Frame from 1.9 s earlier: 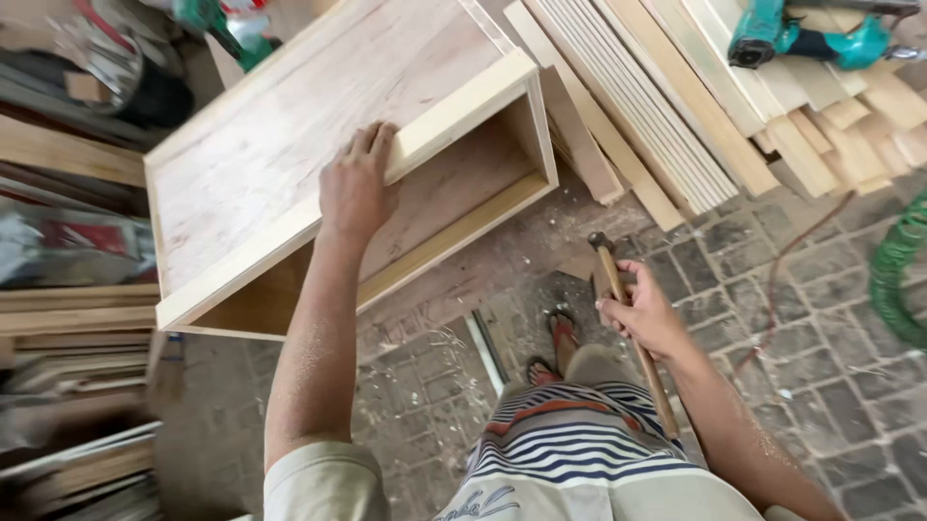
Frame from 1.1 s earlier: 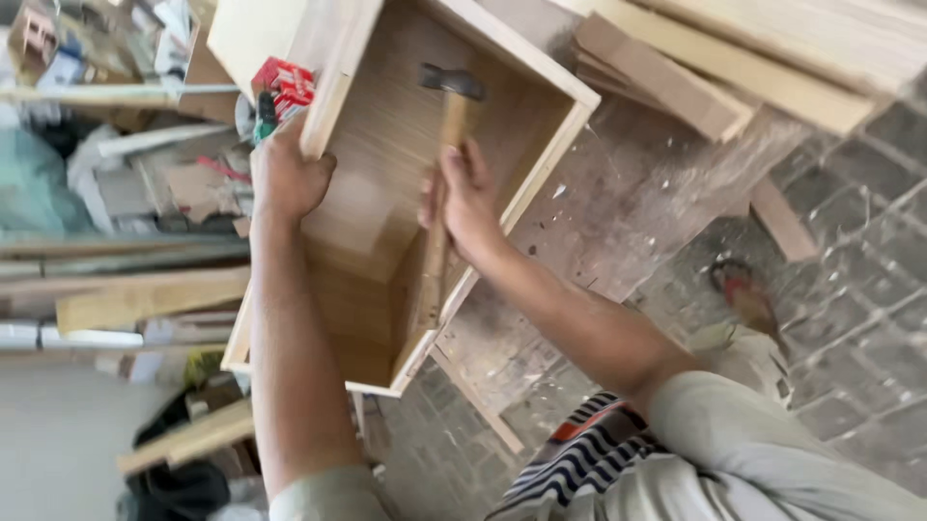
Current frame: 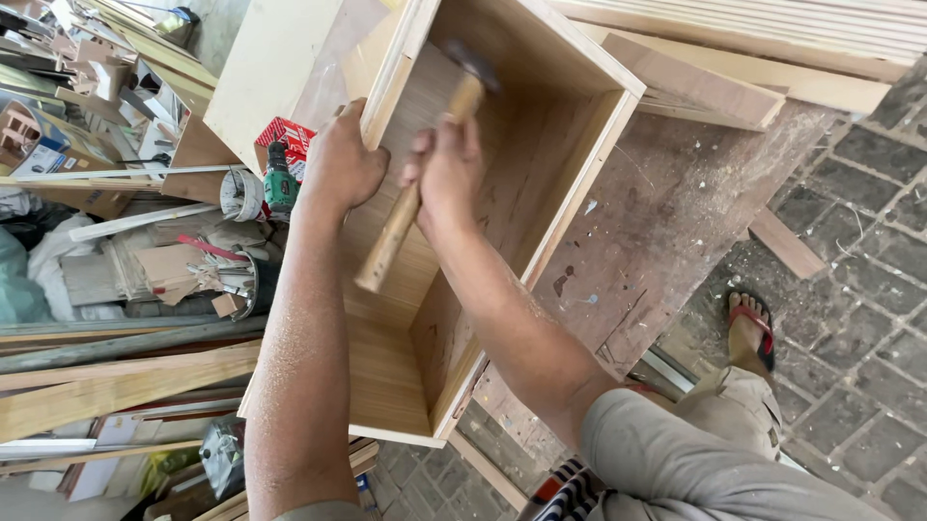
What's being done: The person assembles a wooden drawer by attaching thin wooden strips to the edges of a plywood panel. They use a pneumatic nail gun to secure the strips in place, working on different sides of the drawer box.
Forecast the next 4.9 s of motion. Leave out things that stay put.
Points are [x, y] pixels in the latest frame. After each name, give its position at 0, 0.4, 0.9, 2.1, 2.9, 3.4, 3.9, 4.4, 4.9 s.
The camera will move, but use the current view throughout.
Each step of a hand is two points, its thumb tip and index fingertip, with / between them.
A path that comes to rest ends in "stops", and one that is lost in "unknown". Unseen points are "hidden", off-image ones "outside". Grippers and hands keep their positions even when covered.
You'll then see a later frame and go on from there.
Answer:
plywood drawer box: [442, 214] [446, 213] [444, 212] [444, 232] [472, 241] [475, 254] [480, 263] [466, 318] [474, 330]
wooden-handled hammer: [430, 162] [431, 157] [450, 155] [613, 207] outside stops
teal pneumatic nail gun: outside outside outside outside outside outside outside outside [643, 202]
left hand: [378, 161]/[373, 114] [386, 161]/[377, 113] [372, 157]/[369, 108] [458, 201]/[439, 147] [598, 279]/[558, 263] [591, 271]/[548, 259] [595, 267]/[551, 250] [572, 313]/[532, 302] [565, 318]/[533, 306]
right hand: [452, 128]/[445, 116] [443, 126]/[440, 113] [465, 125]/[463, 111] [621, 167]/[627, 161] outside unknown

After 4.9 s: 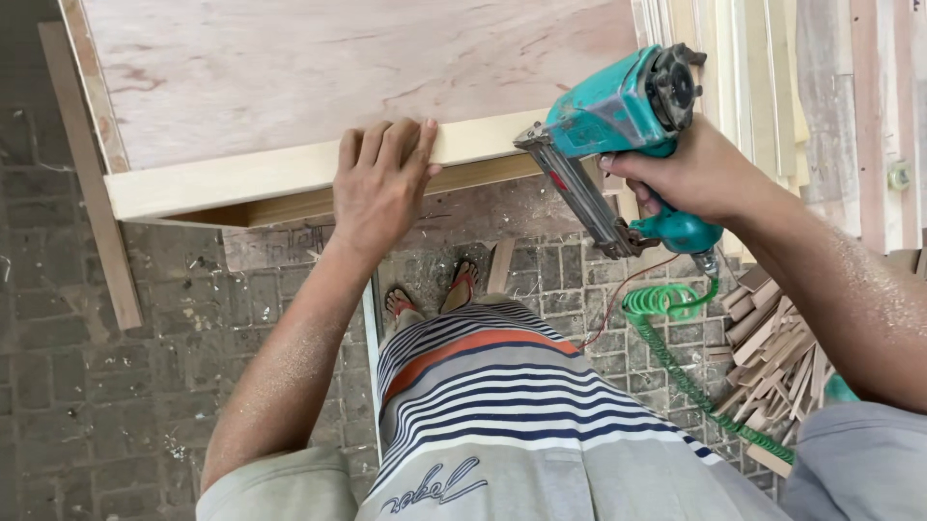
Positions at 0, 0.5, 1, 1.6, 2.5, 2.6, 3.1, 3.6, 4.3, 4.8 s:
plywood drawer box: [362, 87] [366, 90] [367, 89] [367, 80] [361, 83] [367, 87] [366, 95] [347, 100] [352, 74] [303, 51]
teal pneumatic nail gun: [623, 142] [620, 131] [619, 134] [626, 147] [605, 151] [569, 152] [463, 163] [466, 154] [339, 181] [292, 163]
left hand: [443, 165]/[435, 128] [448, 172]/[434, 130] [446, 170]/[434, 130] [445, 170]/[439, 132] [423, 185]/[405, 134] [372, 188]/[353, 142] [340, 189]/[307, 148] [331, 190]/[297, 150] [192, 211]/[163, 170] [177, 215]/[157, 172]
right hand: [607, 173]/[632, 196] [608, 172]/[647, 199] [608, 173]/[638, 192] [617, 186]/[632, 207] [599, 176]/[625, 203] [561, 179]/[577, 196] [478, 188]/[511, 213] [489, 185]/[520, 206] [379, 211]/[418, 235] [340, 205]/[366, 216]

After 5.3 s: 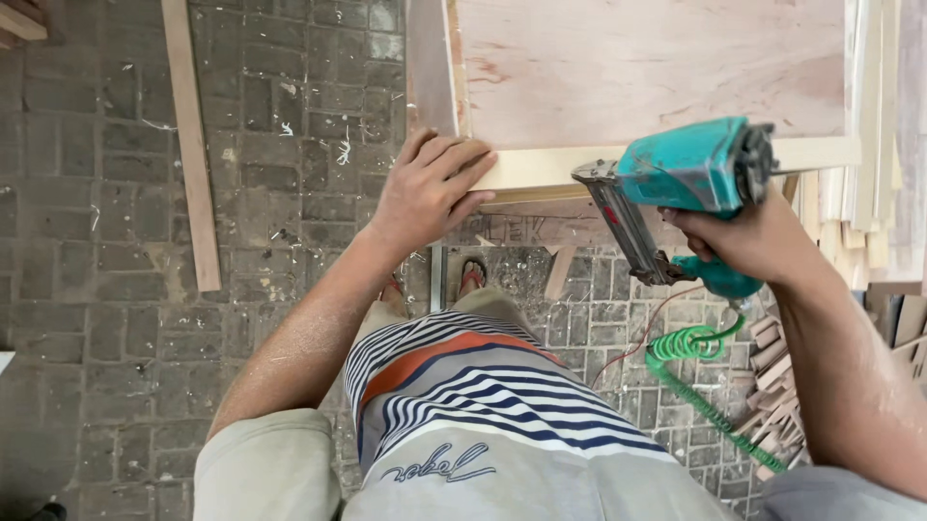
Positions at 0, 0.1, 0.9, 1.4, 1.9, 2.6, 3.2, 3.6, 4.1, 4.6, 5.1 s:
plywood drawer box: [637, 84] [636, 83] [585, 66] [585, 66] [638, 80] [639, 80] [673, 58] [679, 48] [714, 61] [709, 49] [719, 57]
teal pneumatic nail gun: [684, 191] [672, 196] [570, 165] [620, 164] [610, 173] [742, 184] [846, 197] [884, 197] [923, 199] [881, 300] [817, 350]
left hand: [498, 201]/[491, 167] [480, 199]/[474, 170] [351, 263]/[352, 255] [375, 213]/[372, 197] [482, 192]/[472, 150] [482, 191]/[469, 156] [573, 189]/[551, 149] [622, 200]/[622, 154] [628, 198]/[624, 161] [619, 203]/[616, 154] [617, 197]/[616, 150]
right hand: [668, 227]/[695, 252] [656, 226]/[675, 244] [567, 215]/[579, 198] [595, 198]/[612, 216] [590, 214]/[612, 242] [715, 207]/[728, 205] [822, 210]/[832, 224] [868, 212]/[871, 218] [909, 212]/[914, 226] [872, 295]/[872, 299] [817, 355]/[819, 367]

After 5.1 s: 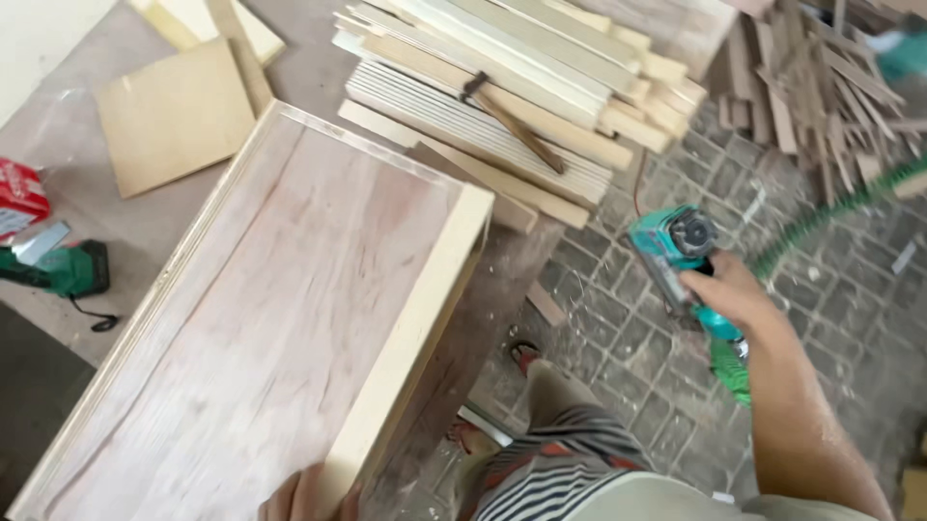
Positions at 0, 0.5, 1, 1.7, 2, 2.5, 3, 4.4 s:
plywood drawer box: [275, 333] [268, 328] [279, 318] [279, 373] [265, 359] [297, 353] [346, 370] [327, 431]
teal pneumatic nail gun: [681, 260] [582, 46] [576, 57] [569, 64] stops
short pinkish plywood strip: [500, 203] [500, 203] [500, 203] [500, 203] [500, 203] [454, 183] [455, 271] [405, 432]
left hand: [353, 490]/[311, 464] [348, 490]/[310, 474] [346, 459]/[335, 438] [263, 506]/[260, 475] [173, 485]/[171, 424] [121, 478]/[158, 429] outside/[359, 489] outside
right hand: [679, 280]/[691, 292] [581, 67]/[574, 20] [531, 92]/[530, 62] [463, 306]/[463, 252] [526, 407]/[496, 340] [500, 230]/[509, 221] [516, 237]/[469, 222] [453, 379]/[410, 360]

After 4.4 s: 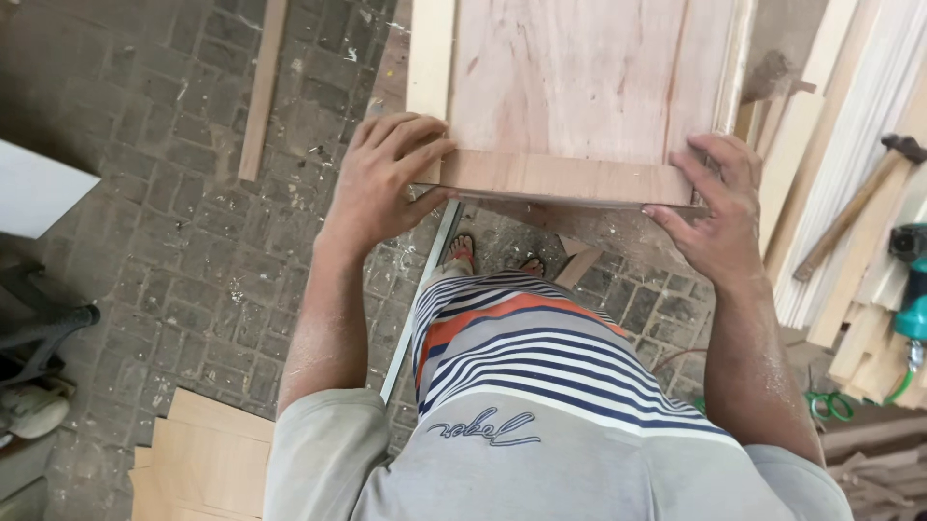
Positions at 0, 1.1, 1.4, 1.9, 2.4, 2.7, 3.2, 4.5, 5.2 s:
teal pneumatic nail gun: [911, 275] [911, 275] [911, 275] [911, 275] [911, 275] [911, 275] [911, 275] outside [780, 190]
short pinkish plywood strip: [565, 178] [557, 177] [564, 177] [565, 179] [578, 181] [577, 178] [584, 180] [582, 174] [577, 176]
left hand: [453, 199]/[454, 148] [456, 185]/[451, 150] [454, 190]/[448, 148] [432, 187]/[443, 149] [567, 212]/[567, 176] [577, 195]/[580, 178] [578, 198]/[578, 184] [580, 193]/[582, 181] [570, 191]/[570, 179]
right hand: [644, 215]/[670, 163] [656, 212]/[674, 166] [653, 210]/[675, 165] [654, 214]/[674, 168] [658, 213]/[673, 167] [671, 217]/[687, 162] [656, 213]/[670, 170] outside [770, 235]/[820, 232]

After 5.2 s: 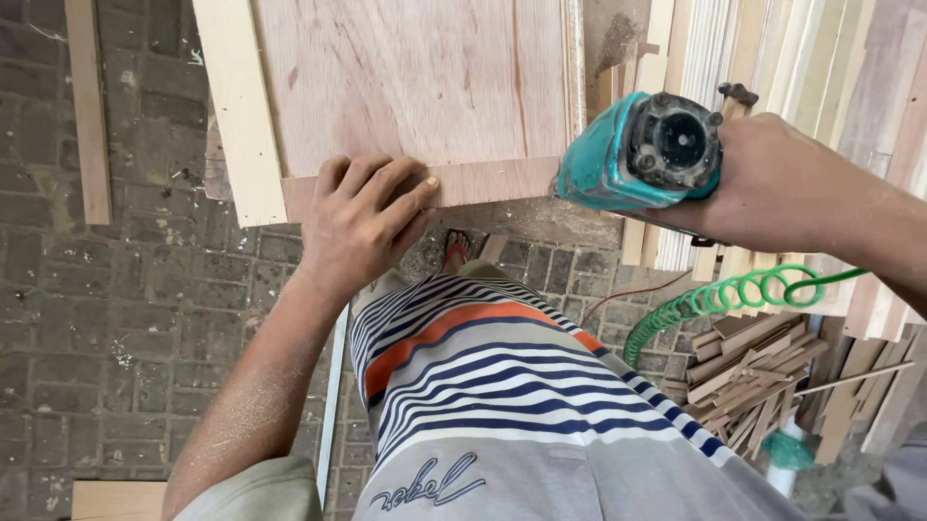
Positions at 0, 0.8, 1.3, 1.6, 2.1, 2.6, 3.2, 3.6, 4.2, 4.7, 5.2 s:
teal pneumatic nail gun: [640, 159] [564, 140] [486, 132] [490, 134] [526, 133] [594, 137] [411, 133] [412, 132] [463, 127] [459, 154] [523, 170]
short pinkish plywood strip: [442, 185] [422, 194] [346, 205] [341, 206] [377, 203] [397, 200] [239, 229] stops
left hand: [436, 205]/[431, 193] [412, 232]/[402, 171] [336, 228]/[328, 187] [332, 228]/[329, 188] [336, 231]/[327, 184] [334, 230]/[327, 183] [250, 236]/[210, 193] [223, 237]/[197, 203] [210, 231]/[190, 194] [178, 205]/[160, 170] [154, 180]/[143, 143]
right hand: [630, 220]/[672, 207] [555, 218]/[594, 197] [473, 218]/[522, 192] [474, 219]/[508, 193] [507, 219]/[538, 188] [580, 217]/[597, 180] [384, 228]/[398, 194] [374, 234]/[390, 200] [391, 202]/[423, 230] [392, 219]/[432, 256] [467, 227]/[490, 255]

